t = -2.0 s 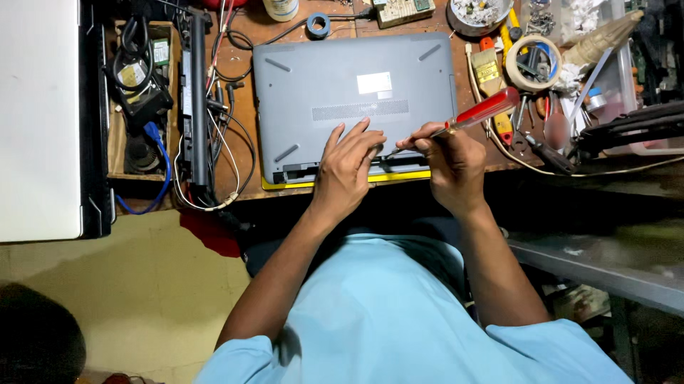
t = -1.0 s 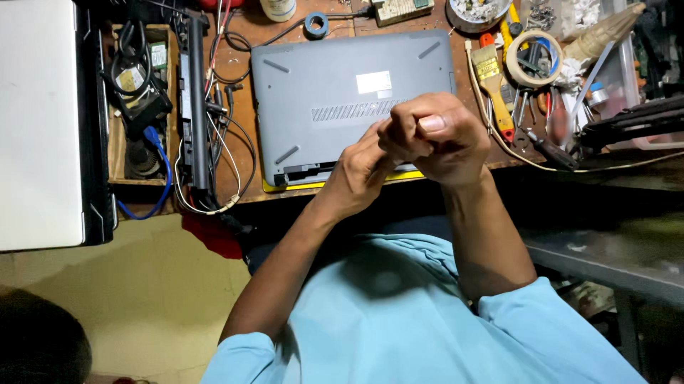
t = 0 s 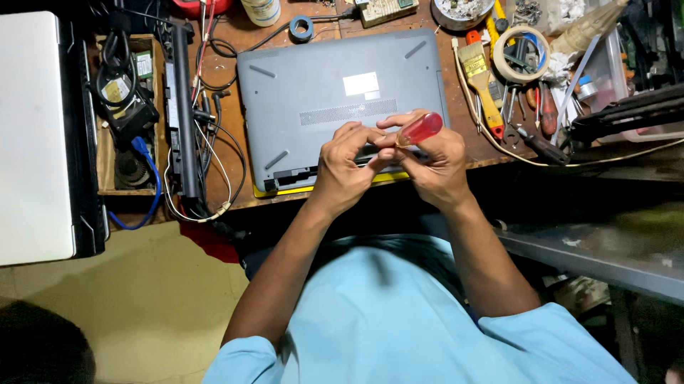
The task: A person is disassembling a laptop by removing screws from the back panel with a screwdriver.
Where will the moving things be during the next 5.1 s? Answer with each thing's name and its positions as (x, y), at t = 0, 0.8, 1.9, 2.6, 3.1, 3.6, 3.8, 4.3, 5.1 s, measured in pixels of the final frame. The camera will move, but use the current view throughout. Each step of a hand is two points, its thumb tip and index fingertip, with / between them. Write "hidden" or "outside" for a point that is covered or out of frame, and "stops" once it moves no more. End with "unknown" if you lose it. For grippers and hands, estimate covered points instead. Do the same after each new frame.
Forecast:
red-handled screwdriver: (402, 138) (396, 138) (471, 98) (521, 119) (513, 122) (513, 117) (514, 111) (489, 110) (488, 117)
left hand: (396, 151)/(382, 148) (391, 152)/(382, 148) (383, 164)/(377, 153) (441, 170)/(429, 128) (439, 174)/(431, 126) (452, 151)/(472, 143) (443, 152)/(471, 133) (449, 143)/(476, 142) (450, 141)/(453, 153)
right hand: (376, 152)/(379, 143) (379, 148)/(379, 141) (422, 123)/(417, 118) (480, 128)/(492, 120) (479, 130)/(487, 123) (487, 110)/(494, 74) (576, 81)/(533, 84) (551, 87)/(491, 91) (475, 124)/(464, 124)

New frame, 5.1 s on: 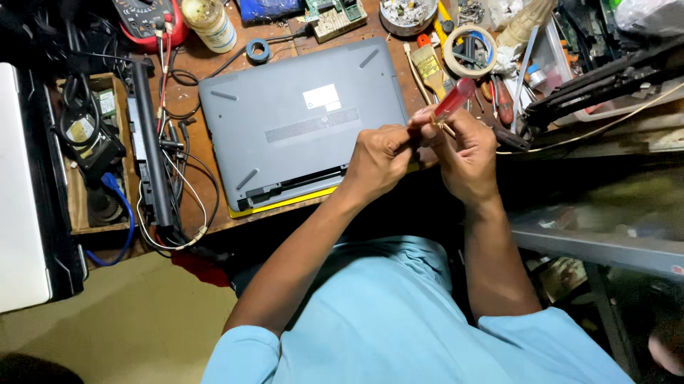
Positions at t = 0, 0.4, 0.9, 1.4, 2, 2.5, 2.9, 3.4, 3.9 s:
red-handled screwdriver: (438, 116) (441, 132) (451, 118) (454, 120) (451, 115) (453, 112) (455, 120) (456, 115) (436, 121)
left hand: (409, 143)/(413, 154) (421, 149)/(437, 140) (432, 140)/(427, 154) (421, 158)/(431, 153) (423, 151)/(434, 132) (421, 144)/(431, 135) (428, 141)/(436, 136) (427, 143)/(435, 137) (418, 140)/(418, 143)
right hand: (424, 125)/(415, 126) (491, 92)/(469, 102) (492, 89)/(460, 95) (498, 92)/(471, 93) (500, 89)/(456, 97) (513, 82)/(461, 84) (516, 89)/(464, 93) (508, 92)/(464, 78) (407, 124)/(419, 109)

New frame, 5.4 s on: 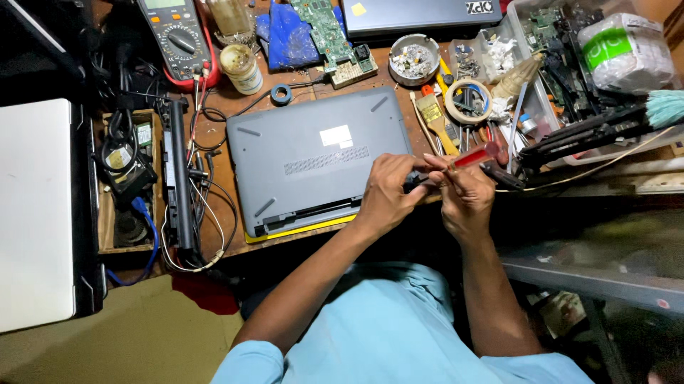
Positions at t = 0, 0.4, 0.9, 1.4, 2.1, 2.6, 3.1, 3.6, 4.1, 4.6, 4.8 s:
red-handled screwdriver: (453, 165) (460, 157) (502, 146) (466, 137) (381, 125) (358, 129) (346, 116) (330, 136) (344, 117) (333, 123) (326, 131)
left hand: (427, 186)/(424, 176) (417, 203)/(405, 174) (410, 191)/(404, 189) (375, 164)/(385, 162) (317, 167)/(321, 148) (321, 160)/(332, 136) (343, 145)/(355, 142) (338, 147)/(343, 148) (339, 145)/(345, 141) (334, 154)/(341, 141) (332, 154)/(339, 153)
right hand: (426, 169)/(426, 157) (427, 169)/(430, 155) (465, 155)/(467, 139) (431, 146)/(434, 136) (359, 134)/(357, 131) (340, 137)/(348, 135) (340, 83)/(325, 83) (320, 109)/(335, 126) (340, 86)/(339, 112) (343, 79)/(327, 99) (317, 99)/(326, 122)

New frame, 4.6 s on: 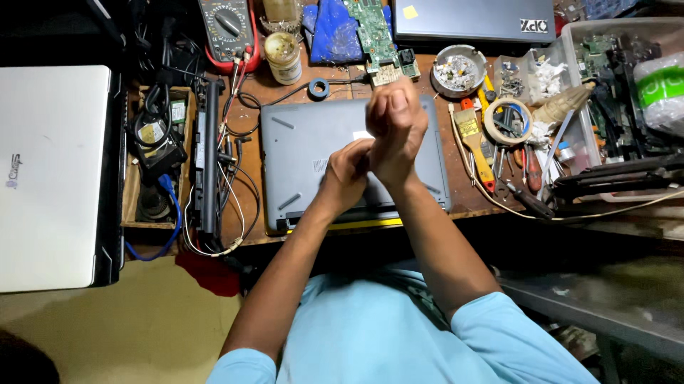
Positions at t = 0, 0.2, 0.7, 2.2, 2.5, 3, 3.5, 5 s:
red-handled screwdriver: (379, 128) (368, 134) (397, 117) (401, 126) (394, 126) (394, 125) (390, 123) (404, 122)
left hand: (369, 157)/(380, 145) (367, 156)/(375, 157) (381, 150)/(389, 149) (359, 139)/(374, 138) stops
right hand: (406, 87)/(383, 104) (374, 103)/(375, 127) (428, 85)/(388, 105) (377, 139)/(379, 129) (378, 136)/(372, 132) (378, 135)/(371, 127) (371, 136)/(367, 126) (383, 138)/(375, 128)

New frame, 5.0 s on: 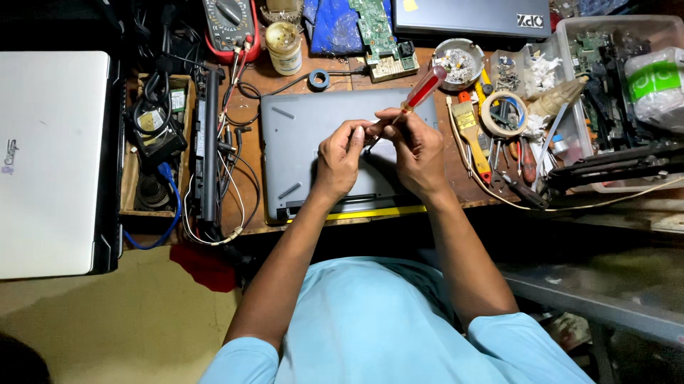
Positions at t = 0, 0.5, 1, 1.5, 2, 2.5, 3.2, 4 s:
red-handled screwdriver: (404, 110) (471, 95) (451, 103) (483, 88) (469, 83) (469, 83) (472, 65) (470, 72)
left hand: (359, 128)/(374, 126) (373, 135)/(378, 132) (374, 132)/(383, 127) (387, 149)/(391, 132) (428, 127)/(431, 107) (438, 112)/(445, 118) (443, 107)/(453, 104) (437, 107)/(442, 103)
right hand: (384, 125)/(376, 115) (439, 107)/(438, 95) (419, 115)/(420, 104) (460, 97)/(457, 92) (449, 93)/(449, 88) (513, 30)/(488, 42) (517, 23)/(510, 24) (454, 84)/(448, 74)

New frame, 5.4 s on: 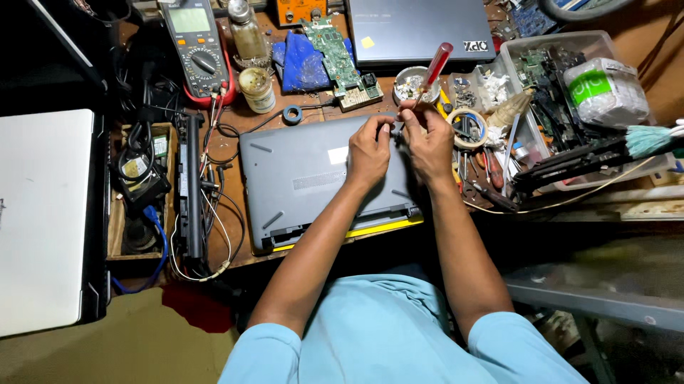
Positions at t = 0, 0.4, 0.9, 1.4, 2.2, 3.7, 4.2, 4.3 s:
red-handled screwdriver: (422, 91) (424, 93) (428, 98) (474, 103) (452, 107) (271, 125) (251, 130) (243, 130)
left hand: (383, 126)/(393, 121) (384, 125)/(393, 121) (384, 127)/(393, 122) (382, 145)/(385, 134) (394, 148)/(394, 136) (244, 180)/(237, 157) (253, 166)/(243, 145) (251, 160)/(257, 143)
right hand: (409, 109)/(399, 105) (410, 110)/(403, 108) (409, 113)/(407, 110) (444, 113)/(442, 105) (429, 118)/(422, 113) (257, 145)/(253, 135) (247, 147)/(243, 142) (246, 147)/(227, 127)

